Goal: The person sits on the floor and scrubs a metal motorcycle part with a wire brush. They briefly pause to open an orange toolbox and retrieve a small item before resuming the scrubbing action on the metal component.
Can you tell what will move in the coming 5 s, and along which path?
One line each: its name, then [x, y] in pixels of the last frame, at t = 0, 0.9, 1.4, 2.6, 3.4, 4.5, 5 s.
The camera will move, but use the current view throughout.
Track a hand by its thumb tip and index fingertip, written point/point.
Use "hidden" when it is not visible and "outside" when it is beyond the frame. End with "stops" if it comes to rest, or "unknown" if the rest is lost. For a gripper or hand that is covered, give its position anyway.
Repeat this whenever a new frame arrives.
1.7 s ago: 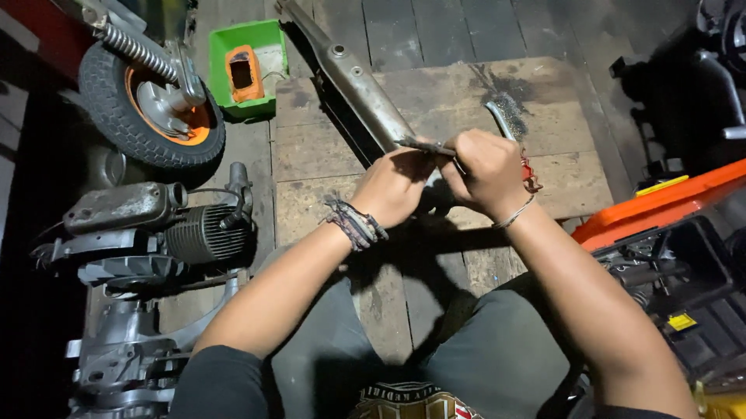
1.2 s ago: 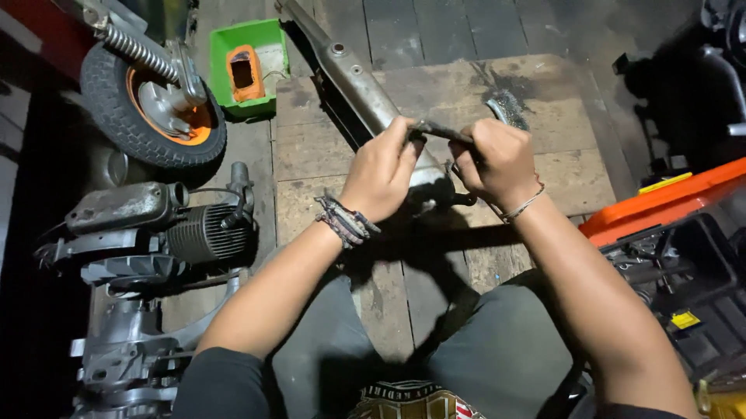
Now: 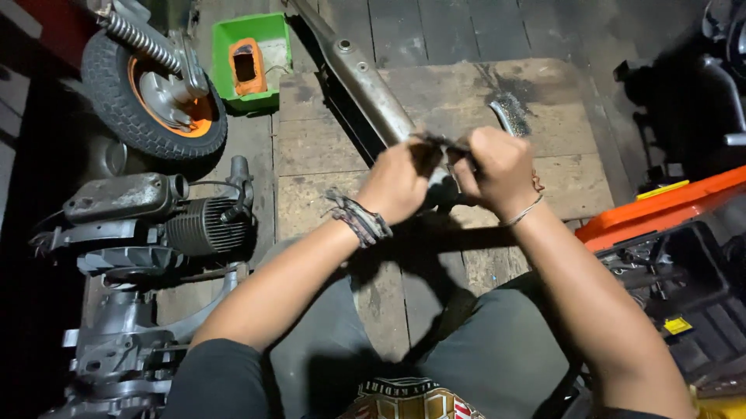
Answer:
flat dark abrasive strip: [449, 144] [455, 135] [441, 143] [442, 147] [441, 141] [448, 133] [467, 122]
small metal pin: hidden [419, 134] hidden [427, 140] hidden [418, 134] [402, 116]
left hand: [424, 173]/[437, 159] [418, 144]/[426, 140] [432, 168]/[442, 162] [430, 151]/[435, 150] [439, 163]/[444, 161] [422, 147]/[431, 139] [404, 128]/[411, 118]
right hand: [464, 153]/[463, 150] [474, 148]/[478, 148] [455, 156]/[460, 154] [459, 155]/[458, 156] [456, 156]/[460, 152] [461, 149]/[467, 145] [479, 141]/[484, 140]

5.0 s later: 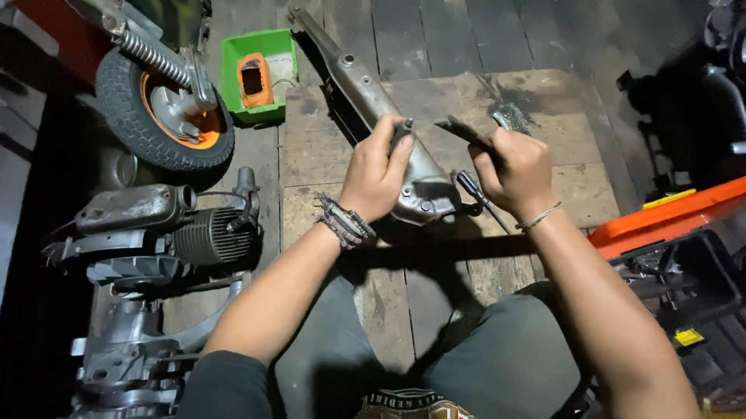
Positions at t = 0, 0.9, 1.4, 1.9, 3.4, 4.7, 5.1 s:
flat dark abrasive strip: [469, 133] [447, 138] [446, 151] [453, 141] [441, 146] [543, 151] [615, 170]
small metal pin: [403, 128] [401, 130] [409, 134] [416, 138] hidden [441, 155] [516, 178]
left hand: [405, 140]/[412, 130] [402, 144]/[414, 141] [430, 165]/[441, 163] [422, 152]/[429, 138] [422, 169]/[434, 164] [449, 166]/[435, 163] [530, 188]/[518, 185]
right hand: [481, 151]/[486, 150] [466, 157]/[473, 155] [460, 163]/[468, 167] [469, 155]/[470, 152] [458, 157]/[461, 157] [541, 172]/[551, 173] [611, 190]/[618, 203]

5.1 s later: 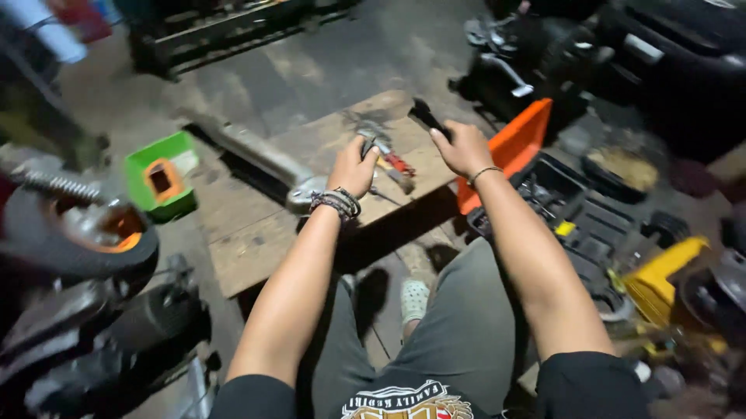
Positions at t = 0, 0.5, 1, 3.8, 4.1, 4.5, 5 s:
flat dark abrasive strip: [429, 119] [572, 146] [648, 205] hidden hidden hidden [543, 161]
small metal pin: [367, 145] [503, 173] [569, 188] hidden hidden hidden [501, 161]
left hand: [377, 147]/[373, 151] [511, 176]/[505, 181] [572, 191]/[567, 199] [503, 172]/[513, 154] unknown
right hand: [433, 131]/[445, 140] [561, 138]/[554, 148] [636, 188]/[640, 186] unknown

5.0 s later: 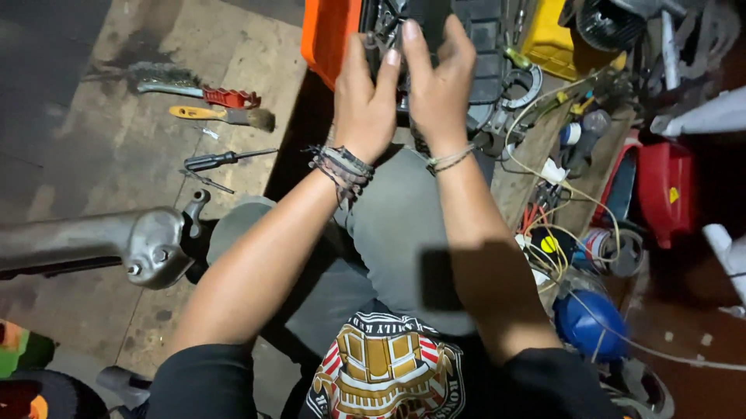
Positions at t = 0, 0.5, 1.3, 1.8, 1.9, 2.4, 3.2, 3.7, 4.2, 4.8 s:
flat dark abrasive strip: [428, 21] outside outside [75, 29] [9, 73] outside [21, 218] [12, 210] [40, 203] [53, 217]
small metal pin: [373, 51] [308, 2] outside [14, 80] outside outside outside outside [13, 256] hidden
left hand: [391, 52]/[386, 52] [317, 14]/[331, 1] outside [33, 99]/[46, 63] outside outside outside outside [17, 259]/[33, 240] [77, 234]/[88, 216]
right hand: [412, 26]/[407, 23] outside outside [103, 17]/[127, 21] [49, 63]/[89, 57] outside/[3, 190] [68, 209]/[78, 199] [56, 209]/[53, 189] [74, 200]/[89, 181] [87, 210]/[92, 192]

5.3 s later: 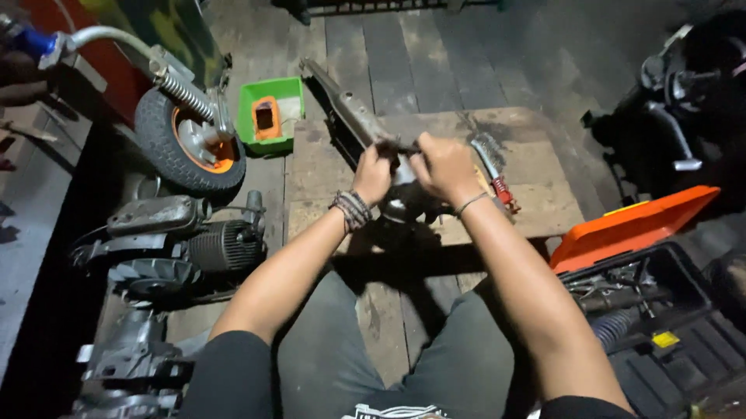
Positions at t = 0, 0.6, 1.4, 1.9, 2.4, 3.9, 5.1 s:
flat dark abrasive strip: [402, 147] [413, 145] [408, 148] [412, 143] [415, 143] [409, 147] [418, 145]
left hand: [385, 159]/[398, 149] [397, 167]/[408, 161] [402, 160]/[413, 167] [392, 152]/[409, 150] [394, 155]/[407, 155] [396, 151]/[408, 160] [400, 157]/[410, 161]
right hand: [413, 158]/[424, 156] [425, 159]/[432, 154] [420, 167]/[430, 158] [423, 160]/[432, 156] [427, 159]/[437, 156] [419, 162]/[430, 160] [430, 158]/[439, 155]

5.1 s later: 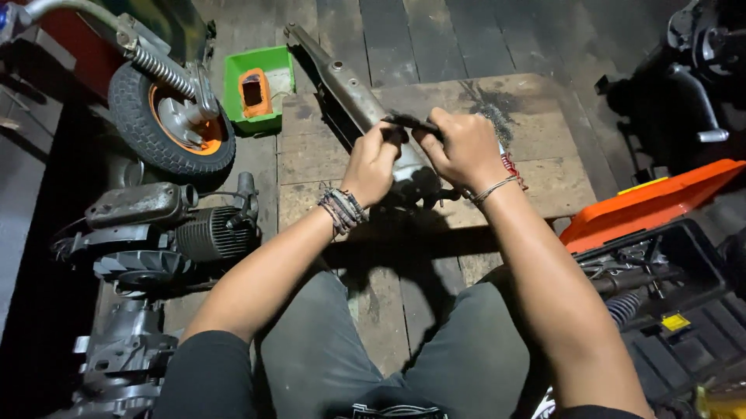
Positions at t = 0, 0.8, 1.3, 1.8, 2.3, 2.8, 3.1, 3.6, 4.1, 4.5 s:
flat dark abrasive strip: [414, 123] [404, 125] [422, 119] [410, 123] [413, 118] [415, 121] [421, 117] [401, 131] stops
small metal pin: [390, 133] [392, 127] [393, 123] [394, 127] [394, 132] [395, 134] [392, 121] [389, 116] [385, 110] hidden
left hand: [392, 140]/[404, 143] [400, 142]/[409, 149] [391, 135]/[404, 136] [400, 146]/[408, 153] [398, 138]/[409, 142] [397, 142]/[411, 142] [392, 134]/[406, 136] [399, 141]/[408, 146] [380, 141]/[399, 116] [399, 143]/[408, 130]
right hand: [426, 139]/[438, 135] [415, 142]/[427, 134] [432, 137]/[444, 130] [420, 141]/[432, 133] [424, 134]/[434, 134] [425, 135]/[436, 138] [431, 133]/[445, 134] [419, 144]/[425, 139] [426, 139]/[429, 121] [428, 143]/[429, 126]

